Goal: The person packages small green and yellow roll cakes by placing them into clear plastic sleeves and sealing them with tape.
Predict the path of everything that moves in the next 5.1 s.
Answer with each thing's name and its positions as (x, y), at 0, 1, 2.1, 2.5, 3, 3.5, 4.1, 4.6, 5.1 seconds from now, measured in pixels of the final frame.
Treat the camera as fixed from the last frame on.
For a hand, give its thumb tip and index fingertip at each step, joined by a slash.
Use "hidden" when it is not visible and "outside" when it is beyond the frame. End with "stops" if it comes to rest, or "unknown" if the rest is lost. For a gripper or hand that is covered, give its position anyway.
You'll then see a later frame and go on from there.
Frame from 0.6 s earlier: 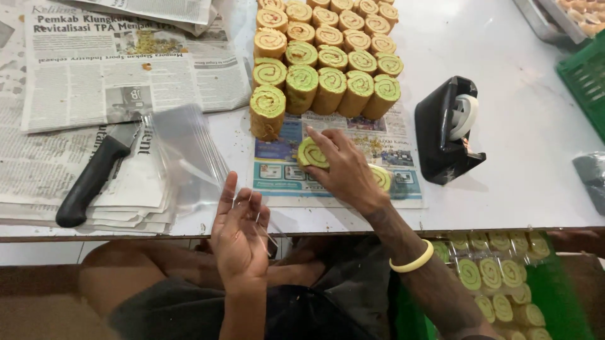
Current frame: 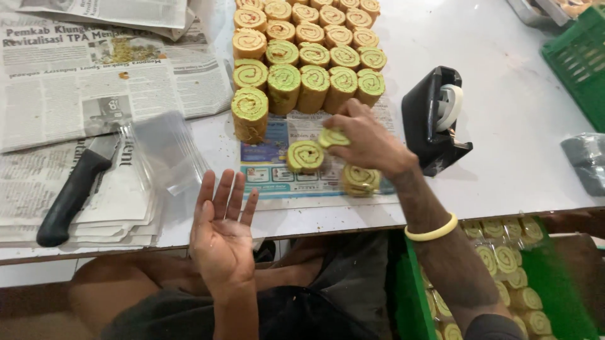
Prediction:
green swirl cake slice: (334, 138) (289, 197) (275, 193) (261, 190) (286, 190) (366, 173) stops
green swirl cake slice: (305, 155) (305, 155) (305, 155) (305, 155) (305, 155) (305, 155) (305, 155) (305, 155) (287, 156)
clear plastic sleeve: (230, 227) (293, 205) (275, 196) (261, 194) (284, 192) (367, 173) stops
clear plastic sleeve: hidden hidden hidden hidden hidden hidden (165, 177) (226, 240) (232, 235)
left hand: (210, 204)/(212, 174) (272, 211)/(282, 177) (265, 204)/(249, 171) (255, 205)/(233, 173) (277, 205)/(272, 176) (219, 226)/(193, 198) (141, 245)/(116, 224) (196, 207)/(206, 182) (207, 218)/(207, 195)
right hand: (329, 156)/(321, 131) (291, 203)/(314, 180) (453, 154)/(449, 165) (412, 182)/(408, 193) (289, 212)/(304, 198) (290, 180)/(297, 165) (173, 184)/(183, 177) (242, 199)/(246, 174) (281, 175)/(288, 140)

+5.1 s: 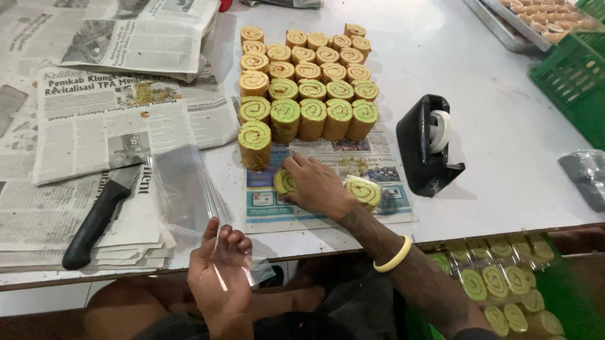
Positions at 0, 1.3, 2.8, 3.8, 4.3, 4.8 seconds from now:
green swirl cake slice: (287, 181) (314, 160) (277, 222) (255, 219) (281, 230) (298, 229)
clear plastic sleeve: (236, 259) (245, 263) (275, 220) (257, 217) (278, 230) (298, 231)
left hand: (213, 243)/(213, 221) (233, 232)/(242, 205) (267, 229)/(259, 197) (250, 233)/(233, 204) (271, 245)/(263, 214) (290, 240)/(289, 227)
right hand: (282, 200)/(288, 166) (311, 180)/(305, 143) (434, 186)/(449, 168) (424, 211)/(421, 224) (290, 251)/(299, 247) (305, 249)/(304, 231)

